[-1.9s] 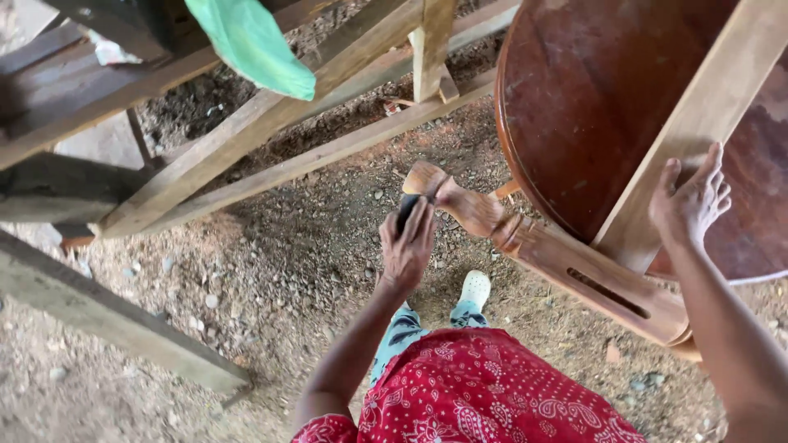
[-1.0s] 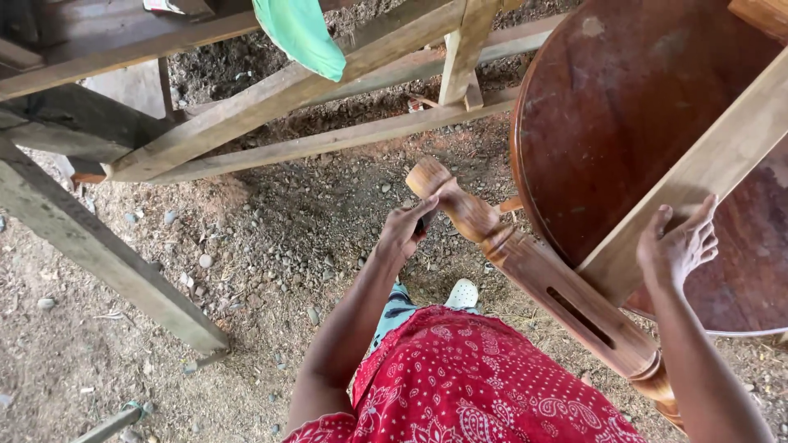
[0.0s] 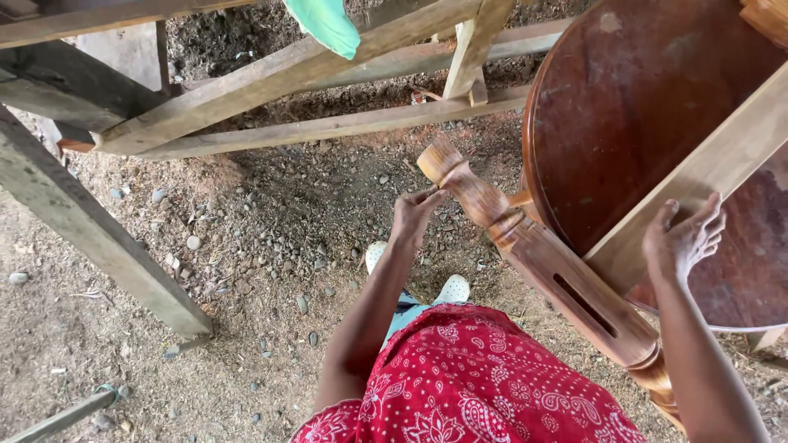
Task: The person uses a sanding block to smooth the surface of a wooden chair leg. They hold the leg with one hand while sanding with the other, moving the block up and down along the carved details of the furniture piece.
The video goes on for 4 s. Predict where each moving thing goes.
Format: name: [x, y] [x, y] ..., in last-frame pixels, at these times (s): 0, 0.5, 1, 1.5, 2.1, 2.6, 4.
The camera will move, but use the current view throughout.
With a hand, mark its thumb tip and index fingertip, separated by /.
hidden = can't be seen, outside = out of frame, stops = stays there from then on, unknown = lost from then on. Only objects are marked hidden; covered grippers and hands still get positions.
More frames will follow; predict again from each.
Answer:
dark gray sanding block: [433, 196] [367, 192] [348, 176] [414, 162] [435, 160] [431, 159] [405, 187]
left hand: [440, 192]/[439, 192] [343, 180]/[360, 181] [340, 172]/[349, 174] [410, 173]/[416, 164] [432, 170]/[451, 149] [436, 174]/[426, 134] [416, 182]/[410, 172]
right hand: [669, 202]/[724, 193] [434, 182]/[473, 122] [442, 184]/[433, 149] [429, 196]/[442, 148] [465, 245]/[520, 212] [470, 238]/[517, 204] [466, 252]/[512, 201]

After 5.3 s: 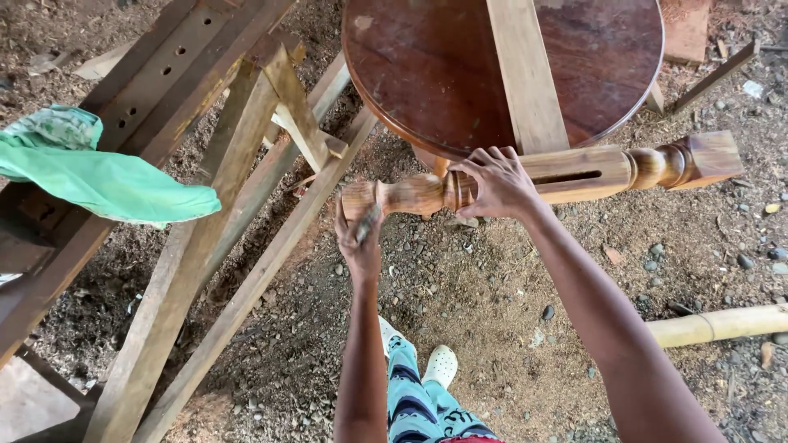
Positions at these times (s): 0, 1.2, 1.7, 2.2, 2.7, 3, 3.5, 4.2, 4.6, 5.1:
dark gray sanding block: [367, 224] [365, 205] [360, 182] [360, 177] [379, 176] [377, 178] [393, 177] [420, 175] [457, 189] [470, 229]
left hand: [378, 214]/[365, 202] [366, 200]/[355, 196] [365, 181]/[351, 180] [368, 181]/[350, 174] [387, 188]/[376, 190] [382, 189]/[372, 195] [395, 193]/[392, 197] [427, 176]/[426, 182] [458, 199]/[461, 195] [464, 230]/[468, 225]
right hand: [461, 225]/[453, 164] [459, 227]/[453, 165] [458, 228]/[452, 166] [458, 229]/[450, 169] [454, 222]/[451, 171] [443, 223]/[440, 171] [441, 227]/[442, 168] [438, 243]/[424, 231] [455, 232]/[434, 205] [434, 229]/[432, 210]

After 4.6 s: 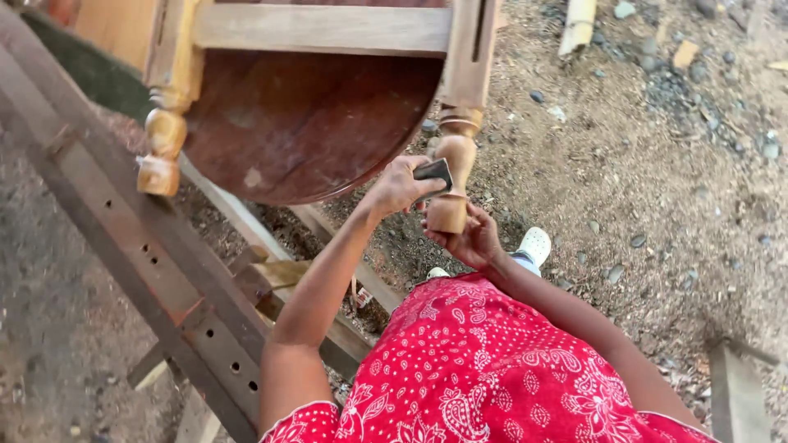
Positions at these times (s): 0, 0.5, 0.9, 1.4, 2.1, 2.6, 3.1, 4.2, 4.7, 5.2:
dark gray sanding block: [432, 178] [474, 182] hidden hidden [504, 159] [488, 171] [473, 182] hidden [455, 178] [474, 172]
left hand: [442, 184]/[440, 176] [472, 189]/[469, 182] [483, 194]/[481, 190] [487, 185]/[487, 177] [500, 173]/[494, 164] [508, 182]/[504, 180] [462, 180]/[464, 178] [518, 199]/[519, 197] [445, 177]/[443, 175] [466, 172]/[462, 166]
right hand: [468, 201]/[432, 201] [454, 215]/[436, 203] [456, 216]/[436, 211] [497, 190]/[454, 188] [493, 182]/[451, 172] [477, 187]/[456, 184] [470, 196]/[460, 196] [491, 200]/[464, 186] [449, 191]/[443, 189] [465, 189]/[446, 173]

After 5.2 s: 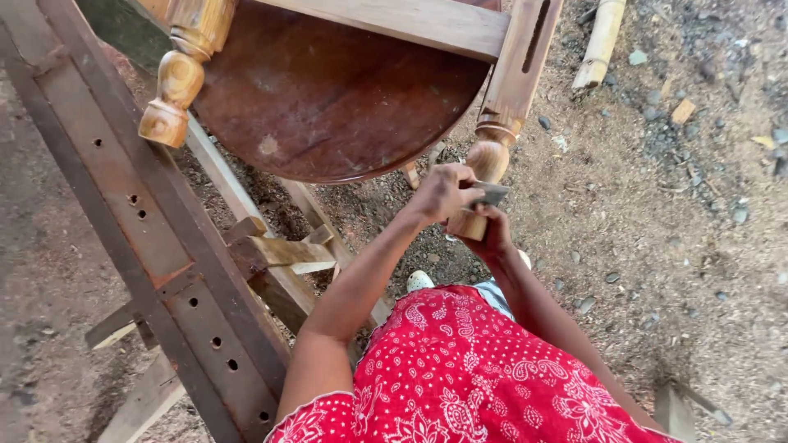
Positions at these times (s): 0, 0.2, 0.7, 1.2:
left hand: [480, 194]/[475, 188] [496, 194]/[488, 192] [526, 230]/[528, 226] [497, 240]/[496, 230]
right hand: [478, 211]/[455, 194] [485, 209]/[453, 193] [477, 221]/[459, 222] [461, 230]/[443, 233]

